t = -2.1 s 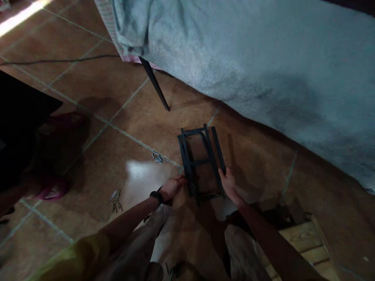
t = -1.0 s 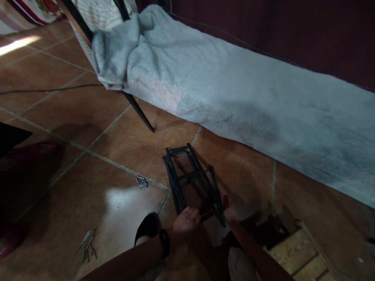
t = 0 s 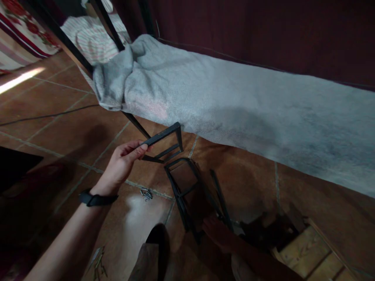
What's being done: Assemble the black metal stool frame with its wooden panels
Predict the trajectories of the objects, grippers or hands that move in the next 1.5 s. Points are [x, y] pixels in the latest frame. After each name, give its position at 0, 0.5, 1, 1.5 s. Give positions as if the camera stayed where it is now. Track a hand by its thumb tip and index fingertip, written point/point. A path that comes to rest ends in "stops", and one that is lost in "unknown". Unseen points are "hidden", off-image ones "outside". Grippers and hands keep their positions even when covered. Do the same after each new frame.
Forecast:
large black metal frame with rounded corner: [164, 145] [159, 147] [146, 143] [151, 147]
small black metal ladder frame: [191, 185] [193, 176] [181, 150] [202, 165]
left hand: [146, 147]/[149, 149] [138, 143]/[142, 147] [121, 134]/[130, 135] [127, 144]/[138, 137]

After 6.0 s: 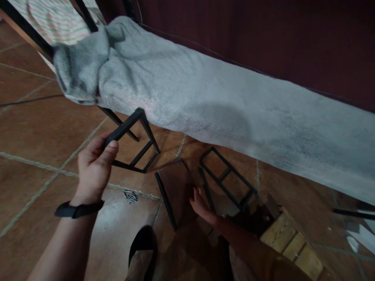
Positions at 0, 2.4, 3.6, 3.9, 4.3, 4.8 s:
large black metal frame with rounded corner: [134, 144] [124, 145] [113, 149] [115, 144] [122, 143] [128, 144]
brown wooden panel: [180, 192] [183, 201] [174, 190] [174, 188] [176, 186] [178, 189]
left hand: [118, 145]/[117, 132] [116, 146]/[119, 134] [88, 144]/[92, 136] [81, 138]/[85, 136] [108, 148]/[115, 147] [140, 168]/[142, 167]
right hand: [192, 200]/[193, 188] [208, 211]/[209, 207] [189, 191]/[190, 186] [189, 189]/[189, 184] [190, 184]/[190, 180] [190, 184]/[189, 180]

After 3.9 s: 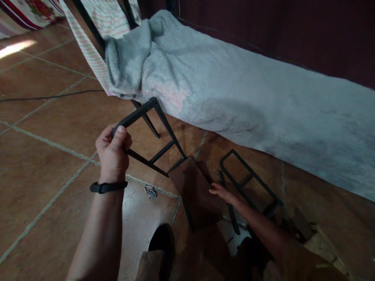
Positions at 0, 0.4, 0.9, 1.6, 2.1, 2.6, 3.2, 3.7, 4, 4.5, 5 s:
large black metal frame with rounded corner: [152, 139] [156, 138] [155, 139] [162, 143] [166, 145] [162, 144] [146, 140] [141, 143] [151, 144] [179, 162] [208, 214]
brown wooden panel: [195, 188] [196, 186] [197, 190] [198, 187] [198, 186] [199, 185] [194, 188] [196, 187] [197, 190] [199, 196] [199, 196]
left hand: [125, 131]/[127, 129] [145, 143]/[149, 142] [166, 164]/[166, 164] [172, 172]/[172, 171] [174, 175]/[174, 173] [173, 174]/[173, 172] [169, 177]/[169, 176] [164, 176]/[163, 176] [165, 177]/[163, 177] [164, 182]/[165, 180] [165, 187]/[169, 181]
right hand: [210, 191]/[208, 185] [210, 186]/[209, 181] [210, 186]/[208, 182] [212, 183]/[210, 180] [212, 182]/[210, 179] [212, 183]/[210, 180] [209, 187]/[207, 183] [213, 190]/[212, 185] [213, 190]/[213, 187] [217, 181]/[213, 184] [228, 178]/[219, 181]

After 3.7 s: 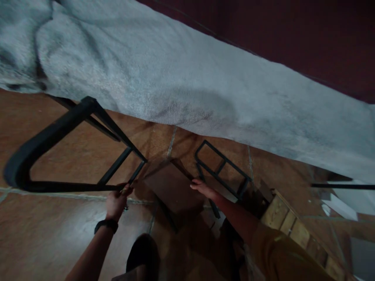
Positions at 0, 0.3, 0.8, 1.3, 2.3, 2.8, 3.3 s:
large black metal frame with rounded corner: [88, 152] [104, 151] [148, 165] [183, 214] [220, 223] [245, 230] [249, 249]
brown wooden panel: [173, 187] [175, 190] [177, 195] [177, 195] [179, 192] [171, 195] [175, 211]
left hand: [131, 186]/[130, 185] [132, 186]/[131, 186] [132, 192]/[134, 189] [134, 198]/[138, 190] [147, 174]/[147, 172] [141, 185]/[141, 181] [142, 220]/[144, 207]
right hand: [190, 186]/[189, 181] [191, 186]/[191, 182] [192, 176]/[189, 180] [196, 173]/[189, 178] unknown

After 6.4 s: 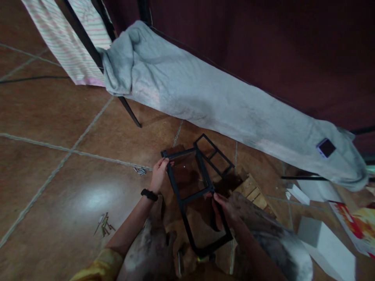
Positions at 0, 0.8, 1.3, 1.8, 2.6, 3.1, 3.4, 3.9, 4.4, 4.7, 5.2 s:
large black metal frame with rounded corner: [195, 200] [194, 195] [187, 185] [187, 178] [182, 176] [187, 177] [188, 176] [187, 176] [193, 187] [195, 191] [191, 197]
brown wooden panel: [186, 176] [185, 177] [185, 176] [188, 167] [183, 165] [187, 165] [187, 165] [182, 165] [186, 172] [188, 172] [187, 175]
small silver screw: hidden hidden hidden hidden hidden hidden hidden [144, 174] [167, 164] stops
left hand: [169, 159]/[172, 159] [168, 159]/[171, 159] [173, 168]/[173, 165] [175, 174]/[175, 168] [170, 175]/[173, 167] [127, 168]/[127, 169] unknown

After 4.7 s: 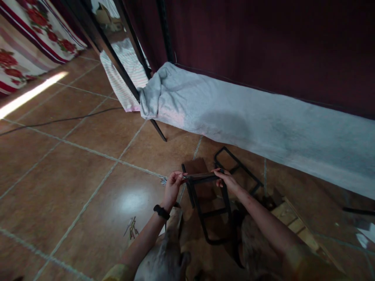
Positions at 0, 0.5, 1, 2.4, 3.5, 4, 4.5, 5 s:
large black metal frame with rounded corner: [211, 209] [206, 216] [207, 220] [209, 217] [208, 218] [209, 221] [209, 220] [208, 218]
brown wooden panel: [204, 187] [203, 190] [204, 191] [204, 191] [206, 176] stops
left hand: [183, 176]/[182, 176] [184, 175]/[183, 175] [183, 177]/[182, 176] [189, 178]/[189, 175] [190, 182]/[194, 177] [188, 183]/[190, 175] [191, 177]/[193, 178] [190, 177]/[191, 173]

